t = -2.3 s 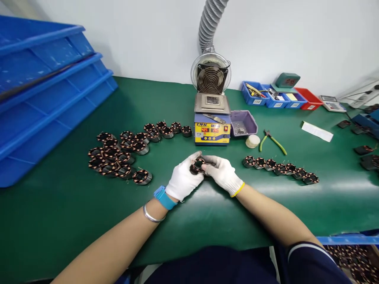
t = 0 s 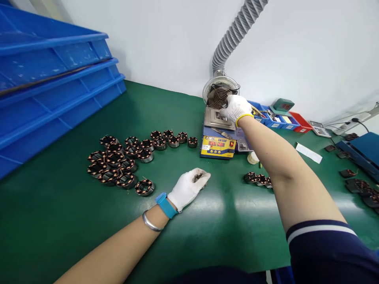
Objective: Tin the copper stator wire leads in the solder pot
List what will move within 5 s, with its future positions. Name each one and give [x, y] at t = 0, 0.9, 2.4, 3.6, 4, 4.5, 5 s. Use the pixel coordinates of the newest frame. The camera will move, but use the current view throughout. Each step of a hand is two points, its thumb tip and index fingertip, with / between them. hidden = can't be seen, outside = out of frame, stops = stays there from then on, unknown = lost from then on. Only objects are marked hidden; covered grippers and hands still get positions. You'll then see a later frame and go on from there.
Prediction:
copper-wound stator: [224, 110] [199, 167] [234, 110] hidden [315, 203] stops
copper-wound stator: [144, 187] [144, 187] [144, 187] [176, 187] [204, 178] [207, 178] [212, 175]
left hand: [209, 175]/[208, 178] [203, 173]/[198, 156] [211, 176]/[203, 159] [180, 196]/[176, 180] [210, 185]/[201, 166] [210, 182]/[210, 166] [208, 184]/[204, 190]
right hand: [224, 109]/[227, 105] [199, 161]/[203, 167] [228, 112]/[233, 106] [293, 184]/[292, 174] [215, 177]/[212, 171] [211, 179]/[211, 169] [213, 177]/[215, 166]

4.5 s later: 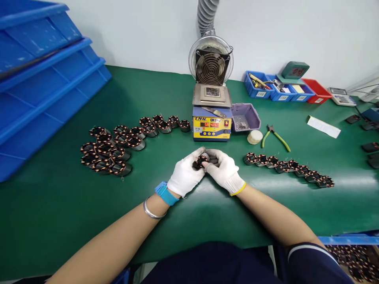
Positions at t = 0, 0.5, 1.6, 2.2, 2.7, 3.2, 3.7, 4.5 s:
copper-wound stator: [201, 162] [205, 159] [212, 152] [218, 73] [214, 75] [182, 134] [190, 149] [220, 84]
left hand: [204, 166]/[203, 149] [197, 168]/[194, 174] [184, 156]/[184, 158] [201, 163]/[203, 164] [202, 164]/[203, 164] [193, 154]/[188, 141] [192, 158]/[191, 141] [198, 157]/[192, 142]
right hand: [205, 162]/[205, 152] [206, 160]/[209, 149] [210, 156]/[214, 144] [219, 81]/[220, 68] [217, 84]/[217, 73] [188, 132]/[194, 116] [194, 144]/[197, 143] [221, 93]/[224, 82]

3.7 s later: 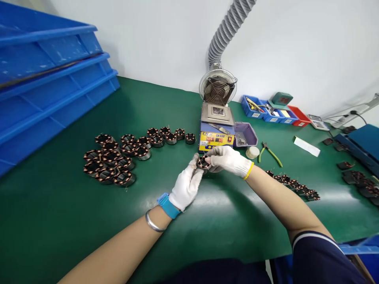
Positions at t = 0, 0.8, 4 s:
copper-wound stator: [204, 163] [228, 108] [321, 212]
copper-wound stator: [143, 153] [143, 153] [194, 176]
right hand: [204, 158]/[205, 157] [226, 114]/[228, 106] [208, 182]/[210, 165]

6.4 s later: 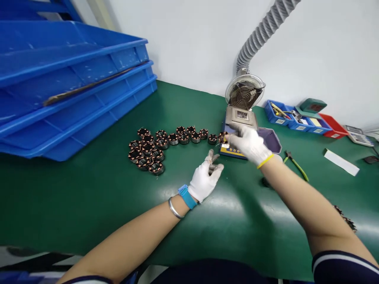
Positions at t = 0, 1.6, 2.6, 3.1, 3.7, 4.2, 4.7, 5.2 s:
copper-wound stator: [224, 138] [251, 110] [269, 171] [321, 211] [327, 217] stops
copper-wound stator: [195, 137] [195, 137] hidden hidden [217, 178] [229, 187] [221, 180] [217, 178]
left hand: [221, 167]/[213, 152] [200, 153]/[185, 138] [209, 153]/[197, 138] unknown
right hand: [225, 137]/[229, 126] [249, 113]/[251, 105] [281, 171]/[270, 165] [325, 212]/[324, 209] [222, 192]/[222, 178] [229, 186]/[225, 182] [231, 182]/[224, 174] [233, 182]/[230, 179]

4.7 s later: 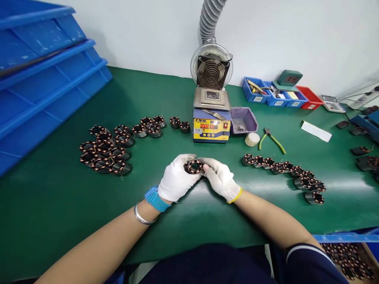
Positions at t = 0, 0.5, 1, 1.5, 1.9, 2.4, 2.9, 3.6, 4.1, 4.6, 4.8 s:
copper-wound stator: [194, 166] [189, 166] [194, 166] [197, 167] [201, 165] [204, 162] [202, 160] [216, 79] [215, 76] [188, 146] [184, 148]
left hand: [201, 170]/[195, 157] [201, 167]/[191, 156] [202, 167]/[194, 154] [197, 172]/[199, 164] [199, 176]/[195, 181] [194, 166]/[191, 174] [195, 171]/[195, 174] [198, 166]/[201, 165] [201, 164]/[202, 161] [190, 159]/[185, 143] [184, 156]/[182, 142]
right hand: [203, 167]/[197, 160] [207, 166]/[204, 164] [200, 167]/[200, 159] [199, 175]/[199, 158] [203, 169]/[205, 155] [204, 169]/[206, 153] [205, 166]/[208, 150] [216, 88]/[215, 78] [215, 85]/[214, 73] [185, 149]/[190, 134] [184, 141]/[188, 147]

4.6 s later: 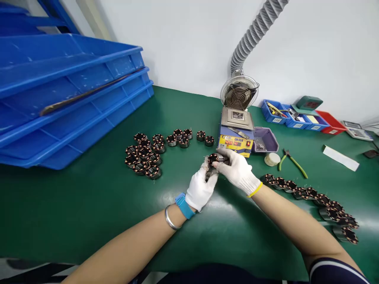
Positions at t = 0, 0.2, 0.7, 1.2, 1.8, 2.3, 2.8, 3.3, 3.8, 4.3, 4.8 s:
copper-wound stator: [216, 160] [212, 162] [234, 131] [243, 105] [263, 103] [259, 115] [248, 112] [250, 111] [290, 170] [311, 197] [333, 224]
copper-wound stator: [184, 141] [184, 141] [184, 141] hidden hidden hidden hidden [189, 148] [191, 151] [196, 153] [197, 153]
left hand: [216, 172]/[211, 157] [211, 169]/[209, 155] [210, 161]/[198, 143] [202, 157]/[192, 144] [203, 157]/[193, 145] [203, 156]/[192, 145] [202, 155]/[194, 146] [202, 154]/[195, 147] [207, 158]/[197, 151] [209, 161]/[202, 153] [207, 163]/[203, 153]
right hand: [214, 163]/[217, 150] [216, 157]/[216, 161] [231, 139]/[233, 123] [245, 113]/[240, 107] [254, 110]/[260, 98] [257, 113]/[258, 110] [246, 113]/[248, 107] [248, 112]/[250, 106] [288, 172]/[280, 166] [299, 199]/[296, 188] [249, 143]/[246, 140]

